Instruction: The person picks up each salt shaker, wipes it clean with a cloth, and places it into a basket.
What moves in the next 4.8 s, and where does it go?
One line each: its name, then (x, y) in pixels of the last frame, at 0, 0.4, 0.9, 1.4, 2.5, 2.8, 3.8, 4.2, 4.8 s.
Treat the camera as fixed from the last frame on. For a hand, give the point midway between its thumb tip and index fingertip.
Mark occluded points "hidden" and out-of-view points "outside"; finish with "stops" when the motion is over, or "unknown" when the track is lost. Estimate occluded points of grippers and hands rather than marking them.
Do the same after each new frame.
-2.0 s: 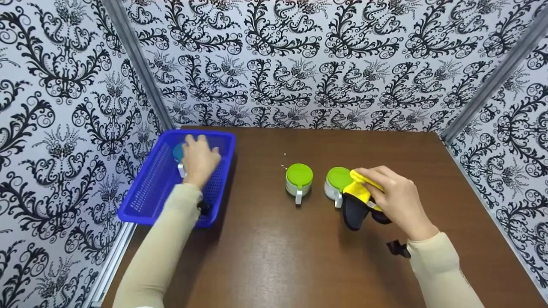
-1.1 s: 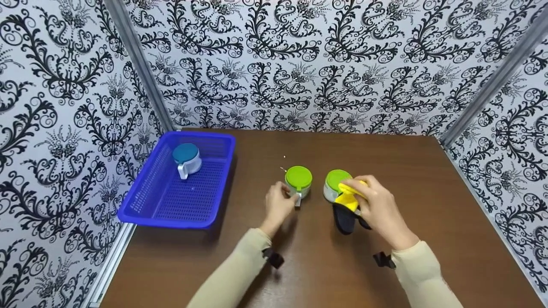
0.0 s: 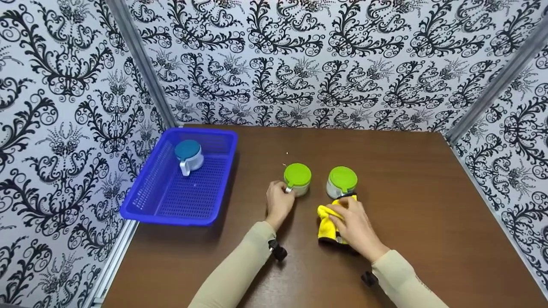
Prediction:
salt shaker with green lid: (297, 180) (297, 180) (291, 179) (286, 174) (296, 169) (295, 167) (296, 173) stops
yellow and black cloth: (332, 222) (336, 223) (331, 222) (328, 210) (306, 185) (305, 194) (317, 180) (315, 182) (310, 199)
left hand: (293, 194) (292, 195) (289, 192) (281, 187) (291, 186) (290, 182) (292, 190) stops
right hand: (329, 215) (330, 223) (328, 224) (330, 206) (308, 189) (309, 199) (320, 181) (318, 182) (313, 202)

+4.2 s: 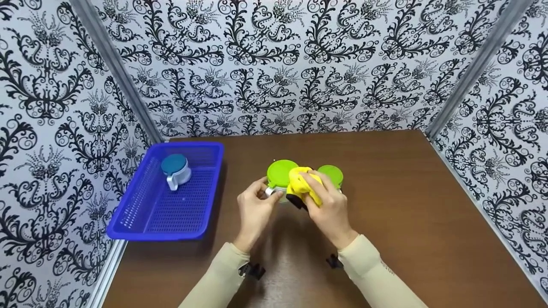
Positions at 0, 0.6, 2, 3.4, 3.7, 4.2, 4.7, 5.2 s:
salt shaker with green lid: (282, 178) (281, 177) (281, 181) (282, 182) (283, 184) (287, 188) (290, 190) (290, 192)
yellow and black cloth: (301, 186) (298, 203) (303, 184) (304, 204) (311, 192) (309, 191) (313, 206) (313, 208)
left hand: (279, 195) (276, 193) (279, 199) (275, 200) (277, 201) (281, 206) stops
right hand: (303, 186) (300, 206) (305, 186) (310, 203) (316, 192) (314, 189) (316, 197) (316, 201)

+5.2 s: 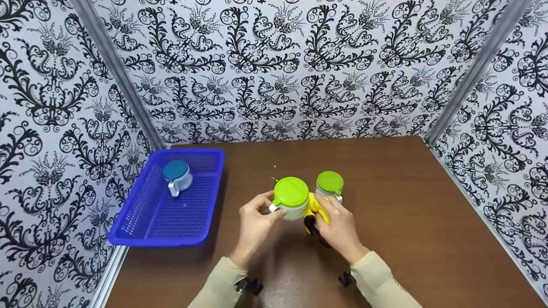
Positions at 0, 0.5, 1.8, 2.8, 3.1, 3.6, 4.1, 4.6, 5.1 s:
salt shaker with green lid: (291, 198) (291, 200) (301, 215) (296, 210) (297, 213) (300, 219) (303, 223) (305, 224) (296, 207)
yellow and black cloth: (314, 214) (320, 196) (321, 229) (326, 207) (319, 201) (317, 203) (320, 208) (328, 236) (324, 233)
left hand: (282, 213) (281, 215) (286, 225) (279, 221) (281, 222) (283, 228) (285, 229) (287, 228) (281, 218)
right hand: (317, 207) (326, 193) (321, 215) (329, 200) (320, 198) (313, 199) (309, 205) (319, 221) (320, 220)

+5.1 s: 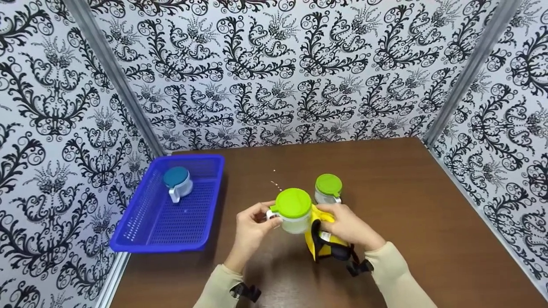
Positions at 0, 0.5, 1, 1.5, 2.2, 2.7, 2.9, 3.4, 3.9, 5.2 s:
yellow and black cloth: (323, 235) (322, 229) (314, 205) (318, 217) (319, 237) (319, 206) (317, 203) (306, 211) (296, 224) (318, 209)
left hand: (280, 221) (278, 218) (281, 224) (281, 231) (278, 229) (279, 228) (283, 230) (283, 230) (282, 232) (288, 232)
right hand: (319, 223) (318, 217) (315, 196) (312, 206) (315, 222) (320, 201) (318, 200) (308, 211) (299, 225) (318, 208)

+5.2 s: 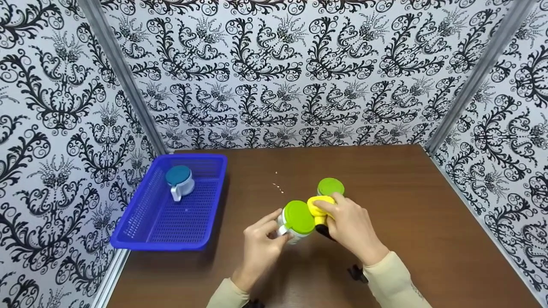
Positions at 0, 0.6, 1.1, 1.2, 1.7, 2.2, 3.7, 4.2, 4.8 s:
yellow and black cloth: (320, 212) (298, 223) (301, 223) (304, 222) (315, 212) (317, 209) (310, 210) (313, 207) (302, 210)
right hand: (321, 211) (302, 227) (305, 224) (308, 222) (316, 212) (319, 210) (312, 209) (315, 207) (304, 211)

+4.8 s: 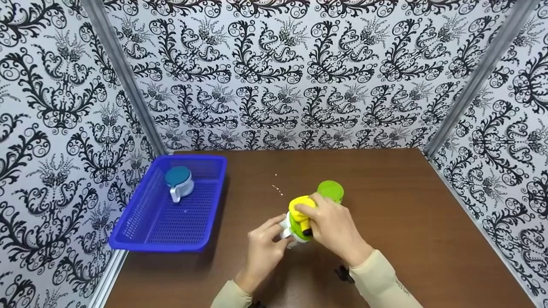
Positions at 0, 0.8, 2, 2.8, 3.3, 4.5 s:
salt shaker with green lid: (296, 228) (288, 216) (203, 159) (207, 177) (204, 181) (204, 181)
yellow and black cloth: (302, 212) (312, 219) (337, 218) (338, 222) (335, 223) (347, 223)
left hand: (293, 235) (281, 225) (196, 162) (205, 185) (203, 194) (242, 179)
right hand: (305, 214) (313, 219) (338, 214) (338, 217) (335, 218) (348, 217)

